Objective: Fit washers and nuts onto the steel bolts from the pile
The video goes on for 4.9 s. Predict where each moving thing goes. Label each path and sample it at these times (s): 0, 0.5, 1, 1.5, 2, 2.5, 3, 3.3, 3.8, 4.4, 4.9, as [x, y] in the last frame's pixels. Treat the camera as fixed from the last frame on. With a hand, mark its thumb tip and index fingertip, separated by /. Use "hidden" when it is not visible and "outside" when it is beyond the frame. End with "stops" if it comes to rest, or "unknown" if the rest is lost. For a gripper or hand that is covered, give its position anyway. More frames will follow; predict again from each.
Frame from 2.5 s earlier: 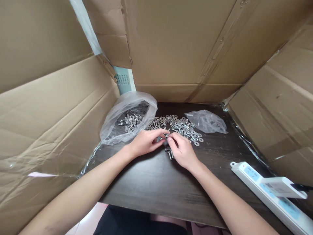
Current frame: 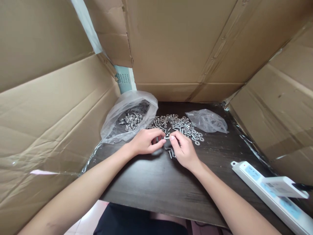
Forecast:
right hand: [171, 136]/[170, 142] [171, 136]/[170, 142] [170, 137]/[169, 143] [169, 137]/[168, 143] [165, 143]/[171, 151] [165, 143]/[172, 151] [170, 137]/[171, 150] [169, 140]/[167, 144] [168, 141]/[169, 146] [168, 139]/[169, 147] [167, 143]/[170, 150]

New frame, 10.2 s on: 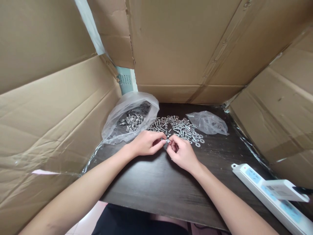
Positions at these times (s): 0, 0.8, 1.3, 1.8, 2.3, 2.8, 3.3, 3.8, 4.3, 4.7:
left hand: [165, 142]/[165, 142] [165, 143]/[165, 143] [167, 146]/[169, 138] [167, 144]/[166, 140] [167, 145]/[166, 138] [166, 143]/[171, 139] [166, 144]/[166, 141] stops
right hand: [169, 146]/[170, 147] [169, 141]/[168, 146] [168, 142]/[169, 148] [169, 141]/[170, 147] [170, 140]/[170, 146] [169, 141]/[170, 147] [169, 141]/[169, 146] [168, 143]/[166, 142] stops

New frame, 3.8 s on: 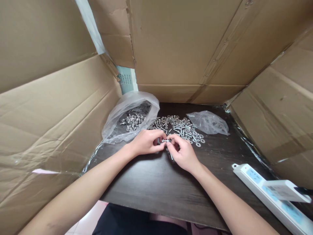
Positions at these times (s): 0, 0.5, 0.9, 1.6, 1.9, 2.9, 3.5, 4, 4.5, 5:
right hand: [168, 143]/[167, 142] [168, 142]/[167, 142] [168, 142]/[167, 143] [168, 141]/[166, 146] [166, 144]/[169, 150] [167, 143]/[168, 143] stops

